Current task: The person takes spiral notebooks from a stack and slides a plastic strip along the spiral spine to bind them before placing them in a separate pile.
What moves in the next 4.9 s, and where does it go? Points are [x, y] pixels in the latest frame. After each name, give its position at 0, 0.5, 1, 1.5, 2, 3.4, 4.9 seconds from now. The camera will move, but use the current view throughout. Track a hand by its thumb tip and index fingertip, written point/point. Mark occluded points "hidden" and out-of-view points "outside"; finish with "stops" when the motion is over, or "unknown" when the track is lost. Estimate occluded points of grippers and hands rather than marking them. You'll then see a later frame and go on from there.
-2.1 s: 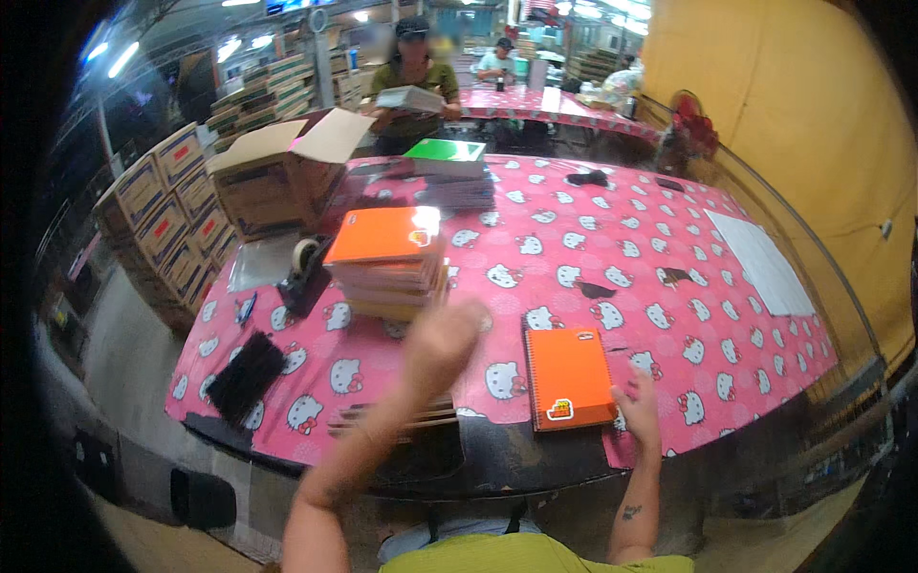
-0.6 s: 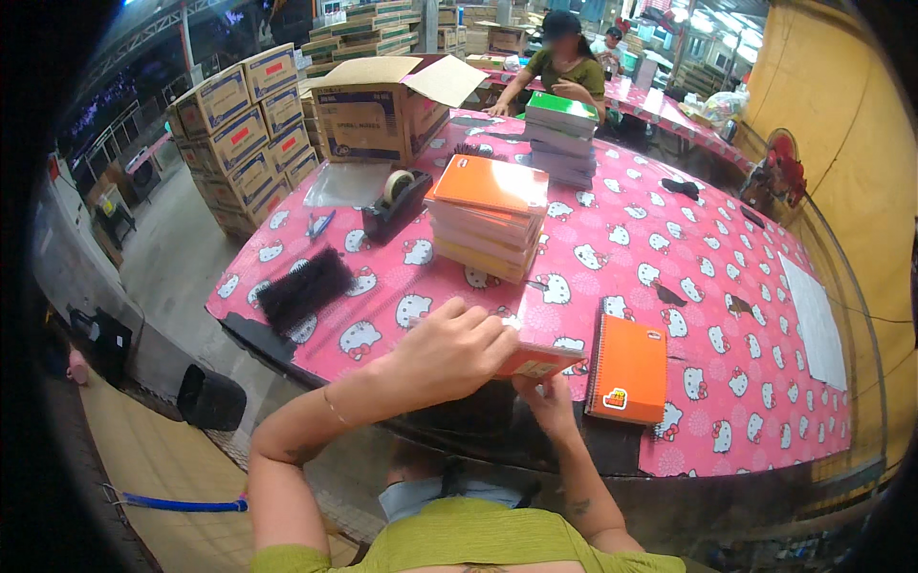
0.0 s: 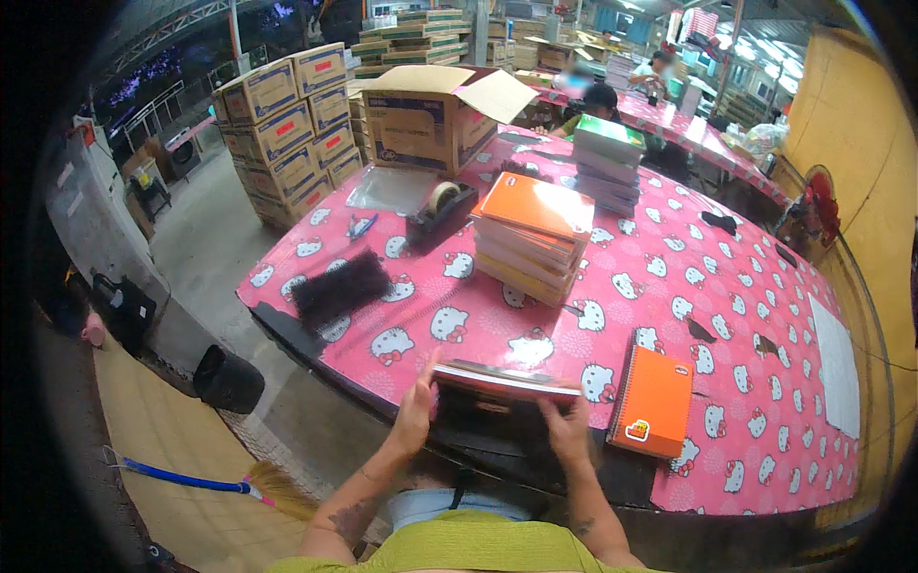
orange notebook: [505, 384] [524, 383] [523, 382] [526, 381] [520, 384] [532, 376] [499, 382]
thin black spiral binding coil: hidden [429, 286] [403, 370] [408, 366] [420, 368] [471, 362] [490, 372]
left hand: [438, 365]/[431, 338] [469, 300]/[469, 286] [441, 375]/[439, 364] [452, 373]/[452, 354] [464, 376]/[461, 362] [513, 400]/[501, 345] [532, 418]/[526, 358]
right hand: [539, 399]/[551, 388] [556, 390]/[583, 367] [466, 371]/[471, 365] [469, 376]/[473, 366] [486, 378]/[485, 364] [520, 379]/[518, 361] [542, 393]/[549, 375]

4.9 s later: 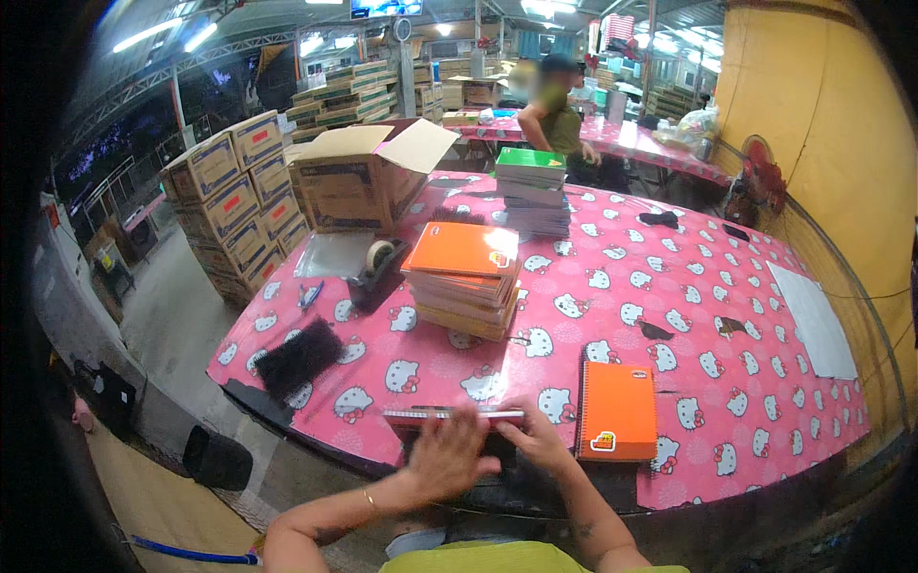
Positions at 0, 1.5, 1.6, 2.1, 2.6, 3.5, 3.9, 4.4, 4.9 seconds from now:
orange notebook: [459, 421] [452, 417] [449, 415] [451, 418] [453, 419] [634, 403] [621, 414] stops
orange notebook: [463, 249] [463, 249] [463, 249] [463, 249] [463, 249] [463, 249] [463, 249] [465, 250] [503, 376]
thin black spiral binding coil: [445, 414] [452, 410] [450, 408] [449, 410] [453, 410] [681, 407] [659, 417] stops
left hand: [496, 450]/[475, 395] [502, 441]/[478, 388] [507, 457]/[487, 404] [497, 420]/[494, 396] [500, 418]/[496, 411] [615, 395]/[605, 358] [598, 379]/[599, 353] [447, 283]/[457, 273] [470, 347]/[484, 324]
right hand: [501, 425]/[505, 407] [487, 428]/[480, 412] [489, 426]/[482, 410] [493, 426]/[489, 413] [518, 418]/[519, 414] [667, 393]/[670, 369] [648, 406]/[662, 390] [587, 398]/[599, 369] [536, 389]/[556, 365]

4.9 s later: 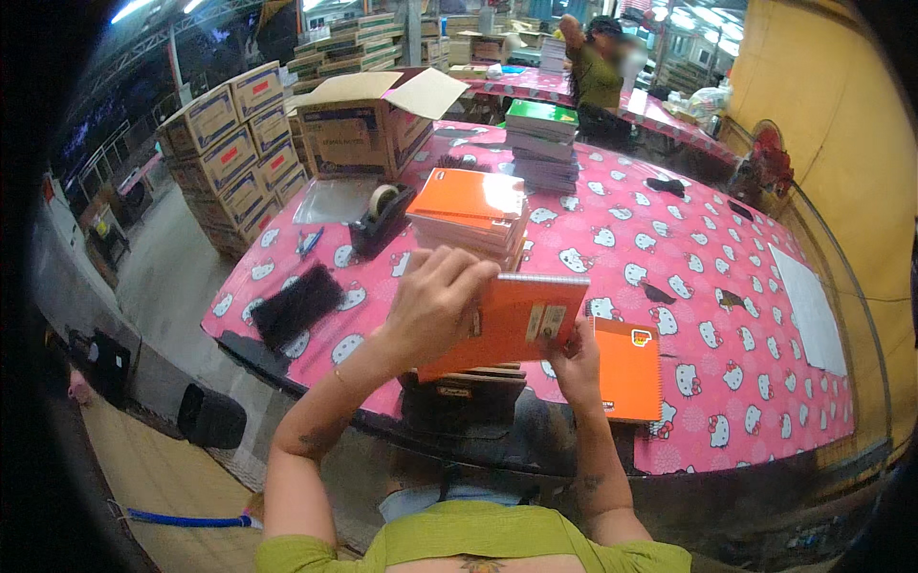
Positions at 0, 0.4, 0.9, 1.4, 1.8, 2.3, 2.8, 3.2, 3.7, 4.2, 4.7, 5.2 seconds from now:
orange notebook: [505, 324] [506, 357] [491, 361] [472, 367] [475, 370] [481, 368] [481, 368] [479, 366] [476, 368] [482, 365] [470, 368] [474, 371]
thin black spiral binding coil: hidden hidden hidden hidden [331, 295] [360, 373] [366, 369] [379, 366] [376, 366] [392, 355] [408, 356] [430, 360]
left hand: [473, 292]/[489, 266] [470, 353]/[485, 328] [458, 366]/[476, 341] [402, 381]/[398, 358] [375, 302]/[373, 290] [401, 374]/[400, 366] [402, 364]/[401, 360] [419, 370]/[413, 353] [422, 369]/[418, 355] [453, 389]/[420, 340] [463, 382]/[436, 327] [483, 410]/[463, 359]
right hand: [536, 340]/[557, 316] [527, 368]/[539, 349] [507, 380]/[517, 357] [509, 380]/[524, 353] [513, 385]/[538, 345] [424, 369]/[428, 362] [422, 371]/[428, 364] [430, 367]/[432, 356] [458, 369]/[457, 361] [463, 366]/[456, 353] [481, 366]/[473, 352] [511, 376]/[521, 335]

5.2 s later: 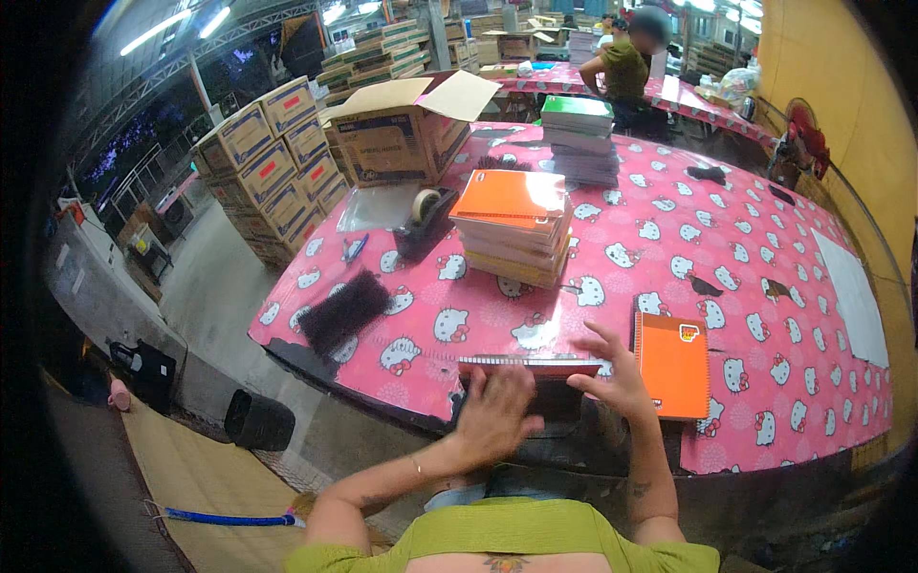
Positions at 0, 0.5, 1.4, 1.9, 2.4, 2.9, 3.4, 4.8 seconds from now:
orange notebook: [528, 370] [518, 370] [507, 369] [508, 371] [507, 367] [715, 331] [664, 363] [670, 365]
orange notebook: [511, 198] [511, 198] [511, 198] [511, 198] [511, 198] [511, 198] [511, 198] [545, 338]
thin black spiral binding coil: [485, 360] [501, 360] [503, 361] [504, 364] [502, 357] [659, 333] [626, 358] [635, 360]
left hand: [537, 409]/[518, 359] [535, 413]/[523, 363] [556, 394]/[543, 336] [560, 381]/[554, 349] [537, 370]/[536, 358] [655, 366]/[672, 361] [640, 380]/[636, 355] [507, 302]/[532, 281]
right hand: [564, 375]/[575, 334] [547, 368]/[554, 360] [548, 378]/[543, 367] [559, 377]/[554, 360] [566, 358]/[568, 354] [767, 341]/[735, 318] [688, 377]/[703, 349] [589, 350]/[601, 326]

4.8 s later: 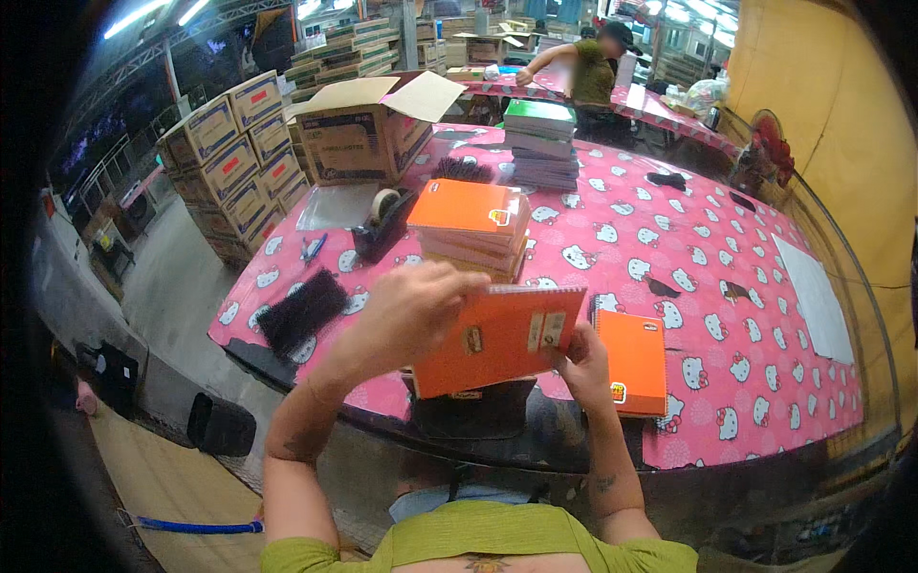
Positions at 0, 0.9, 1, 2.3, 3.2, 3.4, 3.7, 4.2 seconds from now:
orange notebook: [498, 338] [505, 359] [506, 359] [471, 300] [479, 371] [475, 371] [480, 370] [467, 360]
left hand: [457, 302]/[482, 281] [464, 357]/[475, 329] [465, 359]/[478, 331] [435, 318]/[435, 293] [458, 399]/[454, 357] [480, 409]/[477, 367] [480, 405]/[470, 367] [298, 472]/[285, 465]
right hand: [542, 350]/[554, 325] [531, 371]/[536, 349] [533, 371]/[538, 348] [516, 327]/[517, 303] [506, 388]/[531, 357] [501, 394]/[537, 352] [511, 402]/[546, 360] [519, 471]/[508, 433]

